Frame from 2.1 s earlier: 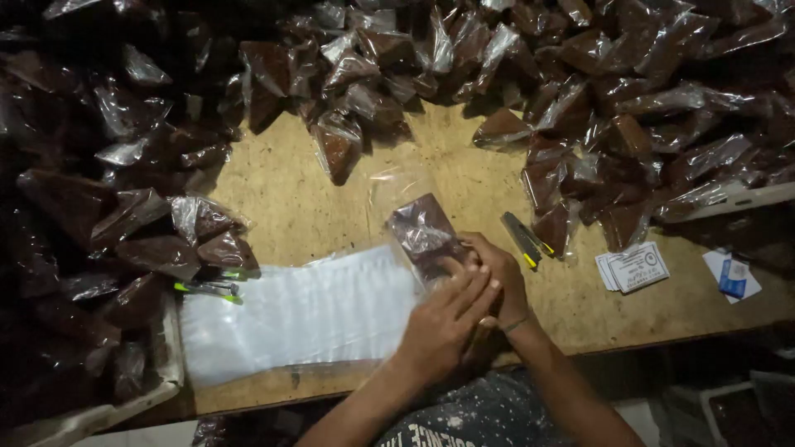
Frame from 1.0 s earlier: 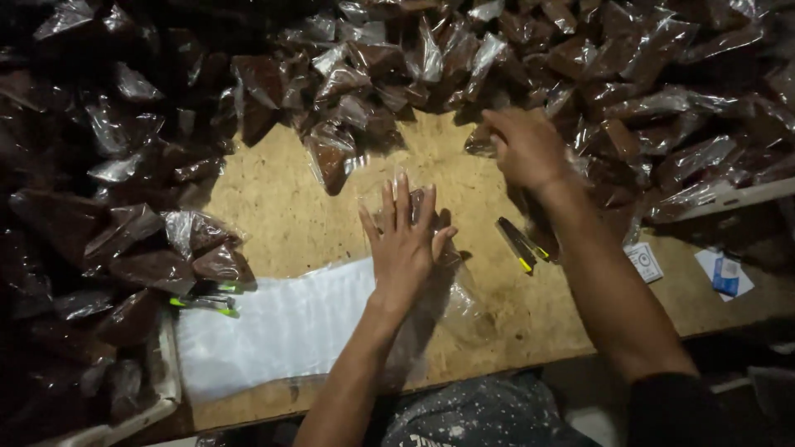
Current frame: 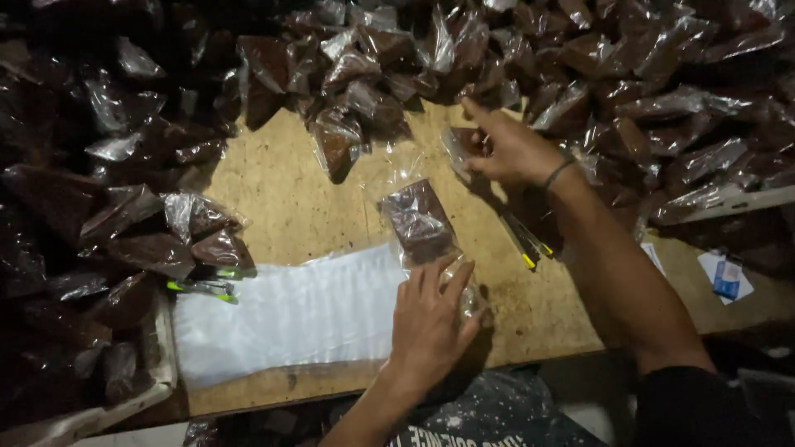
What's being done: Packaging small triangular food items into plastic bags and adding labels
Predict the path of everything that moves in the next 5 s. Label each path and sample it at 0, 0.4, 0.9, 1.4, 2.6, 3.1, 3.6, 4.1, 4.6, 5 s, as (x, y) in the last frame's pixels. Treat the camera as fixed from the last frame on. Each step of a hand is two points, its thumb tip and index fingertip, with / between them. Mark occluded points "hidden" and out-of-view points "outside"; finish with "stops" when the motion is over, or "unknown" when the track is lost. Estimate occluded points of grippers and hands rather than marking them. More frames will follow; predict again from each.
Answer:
clear plastic bag of brown food pieces: (421, 228) (421, 226) (413, 212) (408, 211) (430, 227) (418, 220) (420, 210) (411, 201) stops
wrapped brown triangular food piece: (462, 156) (464, 163) (447, 172) (469, 300) (445, 257) (427, 229) (427, 222) (416, 213) (416, 213) (422, 218)
wrapped brown triangular food piece: (470, 139) (467, 142) (453, 161) (480, 287) (455, 267) (437, 243) (438, 236) (428, 225) (432, 231) (435, 235)
wrapped brown triangular food piece: (542, 187) (542, 187) (542, 187) (542, 187) (542, 187) (542, 187) (540, 189) (444, 255) (416, 249) (488, 205)
wrapped brown triangular food piece: (546, 151) (546, 151) (546, 151) (546, 151) (546, 151) (546, 151) (546, 151) (541, 152) (453, 240) (506, 203)
left hand: (478, 311)/(470, 263) (451, 310)/(458, 265) (462, 311)/(470, 288) (437, 292)/(437, 286) (466, 319)/(460, 280) (428, 305)/(438, 253) (466, 294)/(457, 261) (458, 273)/(444, 226) (399, 267)/(392, 248) (457, 274)/(427, 228)
right hand: (466, 171)/(463, 96) (452, 151)/(470, 133) (447, 193)/(441, 155) (472, 316)/(506, 267) (464, 274)/(460, 233) (469, 278)/(443, 245) (525, 200)/(545, 172) (521, 173)/(514, 165) (448, 265)/(457, 215) (478, 226)/(484, 188)

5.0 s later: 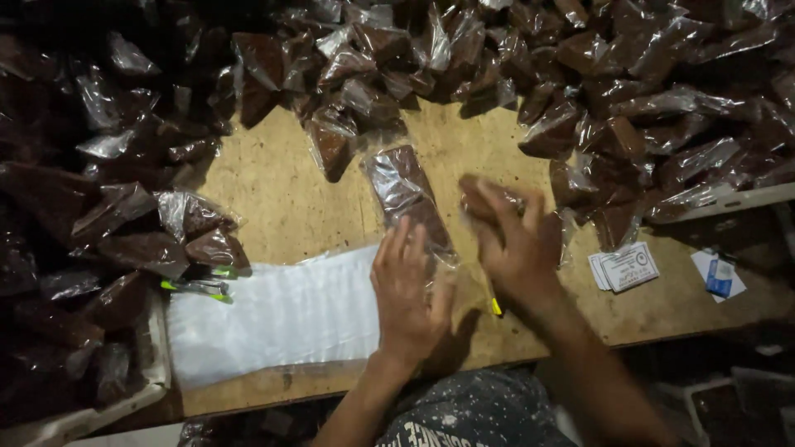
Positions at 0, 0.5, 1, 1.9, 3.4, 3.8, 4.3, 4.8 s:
clear plastic bag of brown food pieces: (406, 201) (404, 210) (403, 208) (405, 203) (393, 204) stops
wrapped brown triangular food piece: (416, 215) (411, 220) (410, 218) (412, 212) (394, 205) stops
wrapped brown triangular food piece: (430, 232) (425, 237) (423, 233) (426, 227) (407, 219) stops
wrapped brown triangular food piece: (482, 202) (492, 262) (447, 292) (453, 288) (409, 243) stops
wrapped brown triangular food piece: (501, 200) (517, 264) (458, 294) (464, 277) (421, 255) stops
white printed label: (630, 267) (630, 267) (630, 267) (630, 267) (627, 260) (656, 262) (652, 257) (667, 256)
left hand: (452, 271)/(421, 225) (429, 285)/(403, 255) (415, 307)/(394, 263) (424, 290)/(404, 251) (432, 295)/(432, 281) (431, 293)/(432, 284) (434, 299)/(431, 283) (449, 302)/(439, 290)
right hand: (473, 223)/(479, 186) (525, 293)/(515, 246) (430, 300)/(444, 267) (454, 305)/(478, 280) (630, 259)/(668, 244) (663, 262)/(673, 270) (664, 259)/(672, 259) (705, 267)/(710, 259)

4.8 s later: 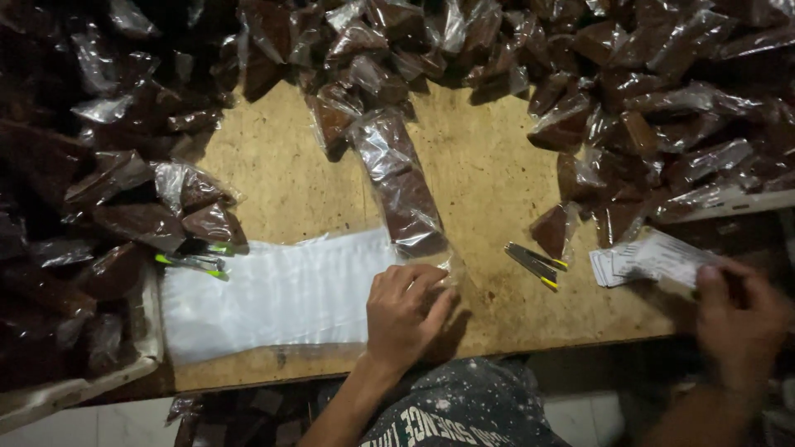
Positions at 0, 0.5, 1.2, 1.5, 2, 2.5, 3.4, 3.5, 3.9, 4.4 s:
clear plastic bag of brown food pieces: (401, 190) (403, 190) (410, 202) (417, 229) (421, 237) (419, 237) (424, 238) stops
white printed label: (673, 258) (479, 312) (432, 260) (433, 255) (434, 256) (428, 250) (430, 242) (430, 240) (425, 227) (422, 220)
left hand: (453, 290)/(444, 277) (454, 293)/(455, 291) (460, 303)/(448, 296) (489, 325)/(467, 328) (400, 202)/(399, 176) (403, 210)/(399, 186) (407, 206)/(398, 187) (410, 199)/(401, 185) (425, 221)/(405, 183) (421, 217)/(403, 180)
right hand: (711, 271)/(716, 264) (492, 304)/(488, 304) (448, 274)/(457, 280) (437, 259)/(473, 248) (437, 260)/(457, 248) (428, 257)/(456, 241) (433, 263)/(456, 241) (435, 258)/(456, 240) (428, 248)/(455, 238) (449, 288)/(453, 237)

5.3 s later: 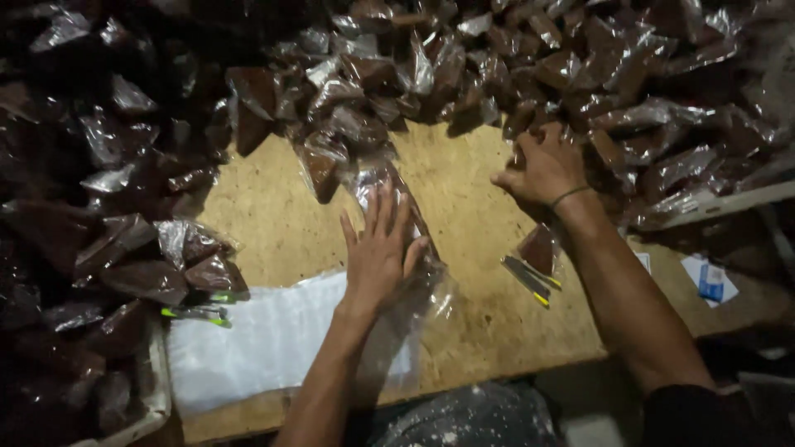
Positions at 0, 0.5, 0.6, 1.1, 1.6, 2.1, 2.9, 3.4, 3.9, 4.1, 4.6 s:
clear plastic bag of brown food pieces: (400, 230) (388, 220) (388, 220) (388, 220) (388, 220) (388, 220) (387, 206) stops
white printed label: (395, 228) (386, 212) (386, 212) (386, 212) (386, 212) (386, 212) (386, 202) stops
wrapped brown triangular food piece: (528, 151) (397, 233) (392, 235) (363, 246) (348, 261) (415, 254) (493, 245) (439, 292) (414, 292) (414, 295) (404, 297)
wrapped brown triangular food piece: (360, 127) (360, 127) (360, 127) (346, 124) (362, 113) (440, 275) (508, 255) (467, 292) (479, 298) (452, 308) (433, 305)
left hand: (428, 239)/(407, 194) (419, 246)/(401, 231) (397, 250)/(390, 236) (345, 246)/(365, 217) (366, 291)/(345, 227) (421, 303)/(442, 241) (415, 267)/(421, 253) (422, 274)/(419, 241) (403, 280)/(390, 228) (405, 283)/(393, 230) (393, 269)/(434, 252)
right hand: (489, 179)/(520, 153) (403, 149)/(397, 129) (382, 143)/(381, 117) (321, 109)/(317, 77) (361, 131)/(368, 97) (454, 254)/(418, 234) (495, 265)/(504, 218) (476, 286)/(469, 268) (506, 278)/(487, 266) (471, 301)/(453, 274) (440, 338)/(453, 306)

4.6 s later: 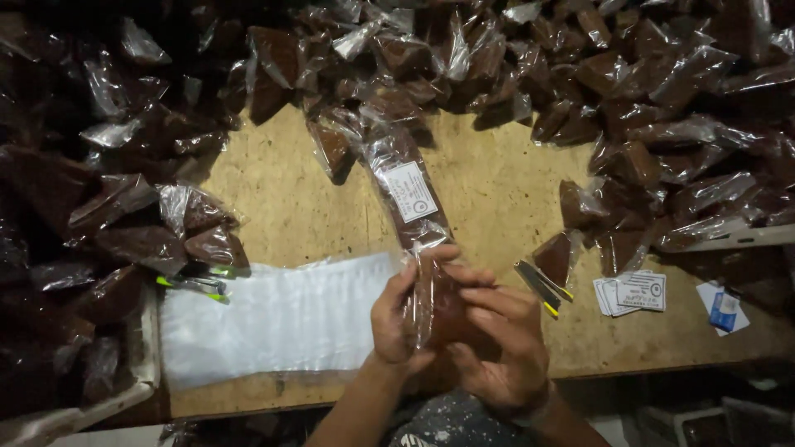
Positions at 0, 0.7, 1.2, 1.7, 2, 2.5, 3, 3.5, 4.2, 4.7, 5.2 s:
clear plastic bag of brown food pieces: (410, 199) (419, 199) (420, 198) (410, 201) (417, 214) (420, 225) (434, 225) (453, 218) (475, 306) (476, 321) (478, 326)
white printed label: (410, 191) (416, 190) (416, 189) (406, 189) (411, 196) (413, 212) (428, 211) (447, 186) hidden hidden hidden
wrapped brown triangular food piece: (431, 304) (495, 228) (471, 311) (472, 304) (468, 296) (461, 283) (460, 272) (471, 271) hidden hidden hidden
wrapped brown triangular food piece: (455, 313) (505, 218) (494, 253) (481, 291) (479, 289) (474, 287) (470, 284) (486, 285) hidden hidden hidden
left hand: (412, 267)/(457, 253) (468, 287)/(459, 255) (463, 270)/(463, 256) (429, 298)/(452, 269) (467, 313)/(488, 281) (472, 322)/(474, 314) (494, 328)/(502, 311) (450, 291)/(437, 252) (487, 293)/(495, 281) (474, 278)/(492, 286) (464, 270)/(480, 274)
right hand: (458, 348)/(476, 316) (491, 245)/(518, 208) (454, 331)/(465, 303) (469, 320)/(493, 282) (483, 312)/(474, 276) (484, 297)/(477, 262) (484, 285)/(490, 255) (478, 277)/(481, 232) (508, 330)/(509, 329) (510, 350)/(485, 295) (549, 321)/(542, 273)

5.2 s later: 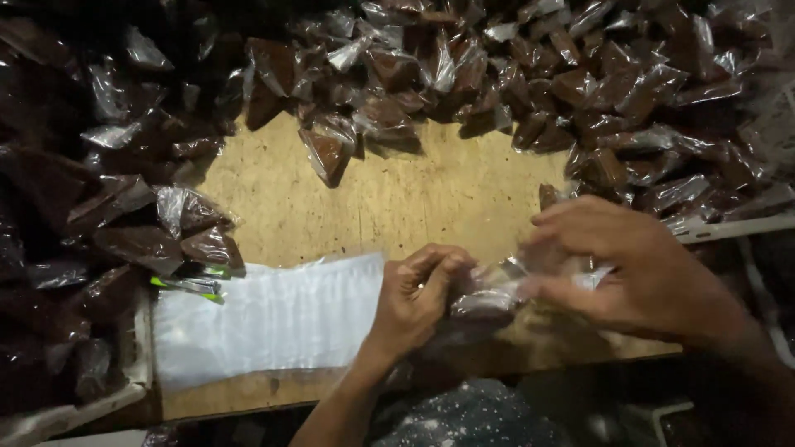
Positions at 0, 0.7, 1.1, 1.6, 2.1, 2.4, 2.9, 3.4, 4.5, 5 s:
clear plastic bag of brown food pieces: (472, 310) (480, 308) (481, 308) (490, 325) (478, 307) (481, 312) (456, 317) (457, 303) (472, 313) (477, 313)
left hand: (458, 259)/(472, 264) (461, 267)/(478, 274) (492, 294)/(496, 267) (469, 311)/(474, 303) (467, 298)/(465, 292) (471, 320)/(462, 324) (478, 313)/(467, 303) (476, 283)/(473, 283) (488, 290)/(490, 289) (483, 285)/(480, 290)
right hand: (536, 303)/(528, 260) (557, 311)/(539, 253) (497, 280)/(500, 280) (566, 285)/(567, 265) (510, 300)/(534, 306) (510, 296)/(544, 321) (606, 260)/(655, 230) (489, 277)/(488, 270) (505, 299)/(509, 297) (526, 250)/(522, 245)

